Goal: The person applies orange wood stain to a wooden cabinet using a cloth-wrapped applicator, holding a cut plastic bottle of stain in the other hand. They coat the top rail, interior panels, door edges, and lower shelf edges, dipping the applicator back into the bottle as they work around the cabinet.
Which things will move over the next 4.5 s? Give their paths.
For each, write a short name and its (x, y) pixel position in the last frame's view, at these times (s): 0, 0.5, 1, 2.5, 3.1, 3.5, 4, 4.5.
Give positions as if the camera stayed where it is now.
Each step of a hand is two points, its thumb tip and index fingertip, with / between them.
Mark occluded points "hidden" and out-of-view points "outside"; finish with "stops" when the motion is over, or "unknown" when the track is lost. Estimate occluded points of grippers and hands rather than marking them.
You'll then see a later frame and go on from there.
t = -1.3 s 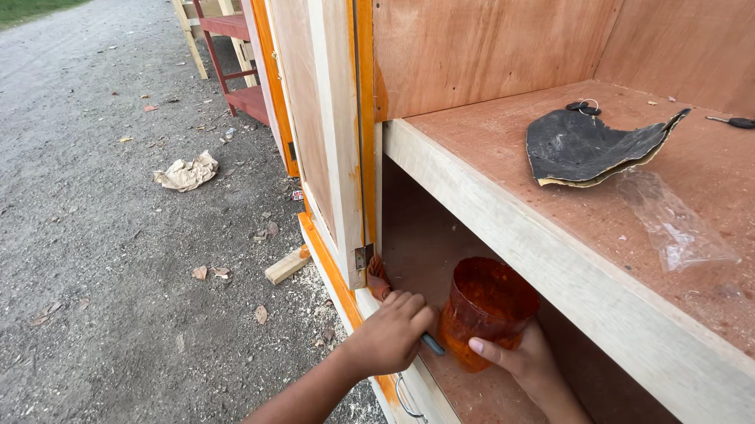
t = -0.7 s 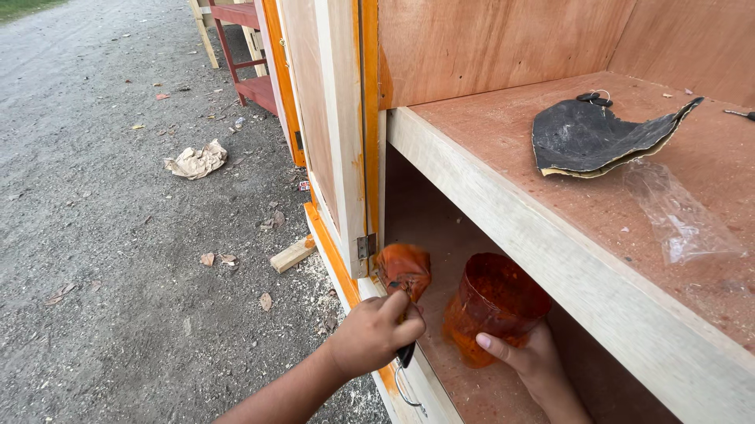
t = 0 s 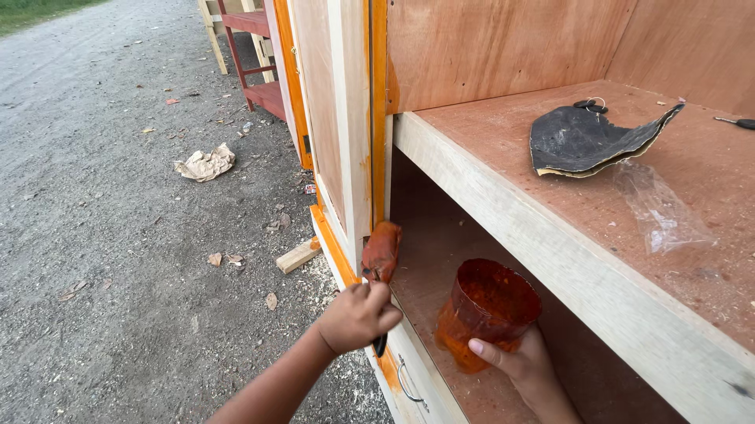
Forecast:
cloth-wrapped brush with black handle: (379, 277) (374, 292) (372, 293) (370, 243) (377, 220) (400, 234) (394, 240) (391, 270)
cut plastic bottle of orange stain: (486, 314) (482, 317) (460, 323) (462, 307) (454, 304) (487, 292) (495, 295) (484, 303)
left hand: (391, 304)/(384, 309) (377, 324)/(378, 320) (383, 309)/(378, 307) (375, 257)/(367, 255) (387, 232)/(383, 232) (431, 266)/(430, 259) (424, 267)/(419, 264) (424, 296)/(421, 292)
right hand: (474, 341)/(484, 299) (471, 345)/(479, 302) (448, 349)/(469, 297) (447, 332)/(464, 291) (443, 328)/(460, 286) (476, 314)/(482, 286) (487, 315)/(493, 284) (469, 328)/(483, 285)

